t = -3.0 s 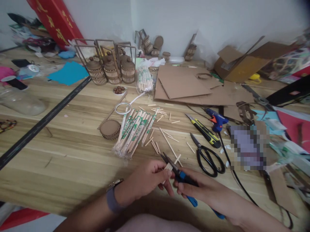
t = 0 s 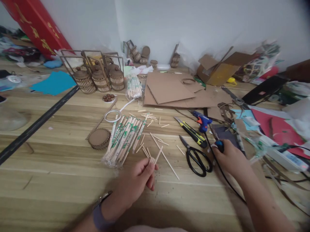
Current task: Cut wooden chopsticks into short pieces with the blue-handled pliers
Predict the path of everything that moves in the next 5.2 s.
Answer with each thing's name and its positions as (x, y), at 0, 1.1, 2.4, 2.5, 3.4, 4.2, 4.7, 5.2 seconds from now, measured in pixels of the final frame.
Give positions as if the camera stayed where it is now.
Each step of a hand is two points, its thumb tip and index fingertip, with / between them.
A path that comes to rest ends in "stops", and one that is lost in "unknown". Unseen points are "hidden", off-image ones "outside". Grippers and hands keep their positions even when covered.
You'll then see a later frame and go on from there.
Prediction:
blue-handled pliers: hidden (165, 166) (180, 159) (181, 156) (168, 165) (162, 171) (167, 168) (171, 158)
short wooden chopstick piece: (150, 162) (156, 169) (158, 172) (158, 170) (149, 165) (152, 172) (148, 163) (144, 157)
half-length wooden chopstick: (157, 158) (157, 169) (165, 172) (167, 168) (153, 171) (155, 175) (158, 171) (160, 164)
left hand: (156, 160)/(156, 171) (153, 172)/(153, 174) (160, 173)/(152, 187) (160, 172)/(155, 185) (160, 163)/(159, 173) (158, 164)/(162, 171) (152, 158)/(153, 168) (146, 152)/(151, 162)

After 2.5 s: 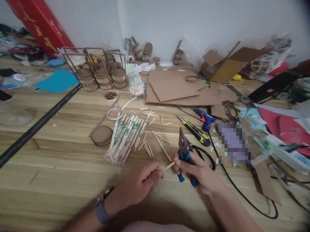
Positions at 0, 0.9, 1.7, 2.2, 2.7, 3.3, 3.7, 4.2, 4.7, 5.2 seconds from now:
blue-handled pliers: (184, 155) (170, 163) (164, 169) (169, 165) (173, 156) (176, 155) (168, 157) (171, 159) (165, 165) (184, 186)
long wooden chopstick: (165, 151) (165, 151) (165, 151) (165, 151) (165, 151) (161, 140) (156, 143) (149, 145) (146, 144) (160, 154)
short wooden chopstick piece: (160, 168) (151, 163) (154, 170) (150, 161) (146, 155) (153, 161) (156, 166) (153, 167) (151, 165) (157, 175)
half-length wooden chopstick: (170, 166) (155, 168) (157, 173) (160, 169) (162, 161) (162, 161) hidden hidden hidden hidden
left hand: (162, 170)/(157, 182) (162, 160)/(161, 171) (160, 161)/(164, 169) (154, 156)/(155, 166) (149, 150)/(153, 160) (157, 158)/(161, 167) (164, 164)/(163, 178) (160, 159)/(160, 171) (159, 158)/(161, 168) (165, 169)/(166, 183)
right hand: (174, 160)/(175, 161) (159, 173)/(159, 158) (154, 177)/(155, 160) (159, 171)/(160, 159) (174, 161)/(174, 156) (170, 160)/(170, 159) (155, 160)/(162, 160) (158, 163)/(162, 158) (155, 174)/(157, 163) (181, 197)/(178, 195)

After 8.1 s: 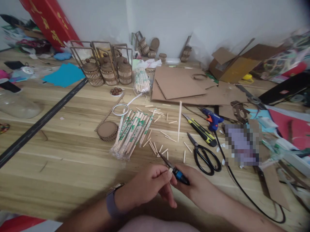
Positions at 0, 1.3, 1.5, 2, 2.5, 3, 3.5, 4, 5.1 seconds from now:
blue-handled pliers: (178, 174) (177, 111) (175, 115) (171, 150) (177, 151) (176, 155) (170, 161) (172, 175) (180, 176)
long wooden chopstick: (180, 121) hidden hidden (163, 139) (170, 147) (160, 146) (161, 144) (160, 144) (176, 159)
short wooden chopstick piece: (170, 171) hidden hidden (160, 159) (163, 163) (158, 163) (159, 161) (160, 161) (167, 170)
left hand: (176, 169)/(176, 184) (165, 162)/(172, 155) (166, 164)/(173, 159) (166, 157)/(168, 168) (171, 162)/(169, 173) (166, 154)/(165, 166) (168, 156)/(169, 168) (166, 158)/(167, 168) (177, 173)/(179, 186)
right hand: (170, 179)/(176, 184) (175, 116)/(175, 112) (174, 118)/(174, 115) (164, 159)/(166, 159) (165, 150)/(169, 153) (162, 158)/(165, 152) (162, 170)/(162, 153) (167, 170)/(163, 172) (189, 196)/(177, 187)

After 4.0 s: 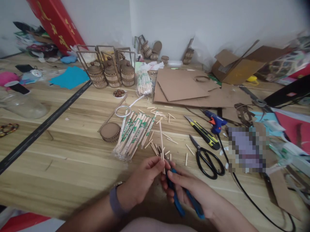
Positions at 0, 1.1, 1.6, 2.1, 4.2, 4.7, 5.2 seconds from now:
blue-handled pliers: (173, 177) (181, 178) (181, 178) (182, 179) (183, 164) (176, 171) (178, 165)
long wooden chopstick: (162, 146) (177, 161) (178, 159) (182, 157) (168, 166) (167, 174) (161, 155)
short wooden chopstick piece: (162, 163) (169, 172) (169, 172) (169, 172) (164, 167) (164, 173) (158, 163)
left hand: (167, 160)/(168, 170) (179, 175)/(180, 189) (177, 176)/(181, 193) (177, 176)/(180, 187) (168, 167)/(165, 179) (173, 168)/(171, 179) (168, 157)/(166, 168)
right hand: (168, 172)/(164, 174) (191, 200)/(179, 189) (191, 200)/(176, 189) (189, 198)/(176, 188) (175, 163)/(177, 168) (174, 175)/(162, 156) (166, 168)/(167, 147)

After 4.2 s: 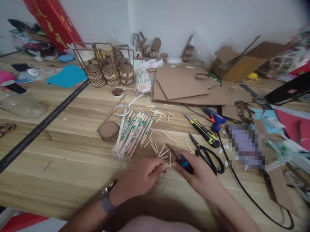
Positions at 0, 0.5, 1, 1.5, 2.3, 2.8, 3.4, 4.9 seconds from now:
blue-handled pliers: (183, 162) (176, 169) (178, 164) (169, 165) hidden hidden (180, 177) (175, 164)
long wooden chopstick: (168, 166) (166, 173) (161, 154) (162, 152) (174, 164) (174, 165) (175, 164) hidden
short wooden chopstick piece: (164, 166) (163, 172) (158, 161) (159, 167) (167, 170) (168, 172) (168, 170) (164, 163)
left hand: (167, 166)/(164, 178) (173, 167)/(170, 178) (167, 156)/(166, 167) (169, 158)/(170, 165) (177, 173)/(173, 182) (177, 173)/(174, 185) (174, 170)/(173, 181) (164, 165)/(167, 170)
right hand: (174, 162)/(177, 167) (173, 174)/(162, 155) (165, 167)/(166, 146) (162, 171)/(163, 149) unknown

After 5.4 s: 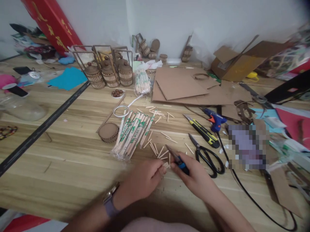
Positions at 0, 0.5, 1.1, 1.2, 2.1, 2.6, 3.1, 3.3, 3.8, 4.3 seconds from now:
blue-handled pliers: (180, 164) (176, 171) (178, 164) (181, 162) (186, 156) (188, 156) (193, 156) (196, 155) (203, 151) (207, 148)
short wooden chopstick piece: (165, 166) (161, 166) (162, 163) (162, 162) (163, 164) (163, 172) (163, 172) (163, 172) hidden hidden
pile of cut chopstick pieces: (159, 151) (159, 151) (159, 151) (159, 151) (159, 151) (159, 151) (159, 151) (159, 151) (175, 149) (169, 139)
left hand: (167, 167)/(163, 179) (171, 161)/(168, 169) (171, 161)/(168, 173) (171, 161)/(168, 172) (168, 161)/(167, 161) unknown
right hand: (171, 163)/(173, 168) (167, 171)/(165, 170) (168, 168)/(165, 155) (169, 164)/(167, 154) (174, 159)/(174, 152) (177, 158)/(177, 150) (181, 158)/(181, 150) (182, 156)/(183, 149) (191, 150)/(191, 143) (194, 146)/(195, 140)

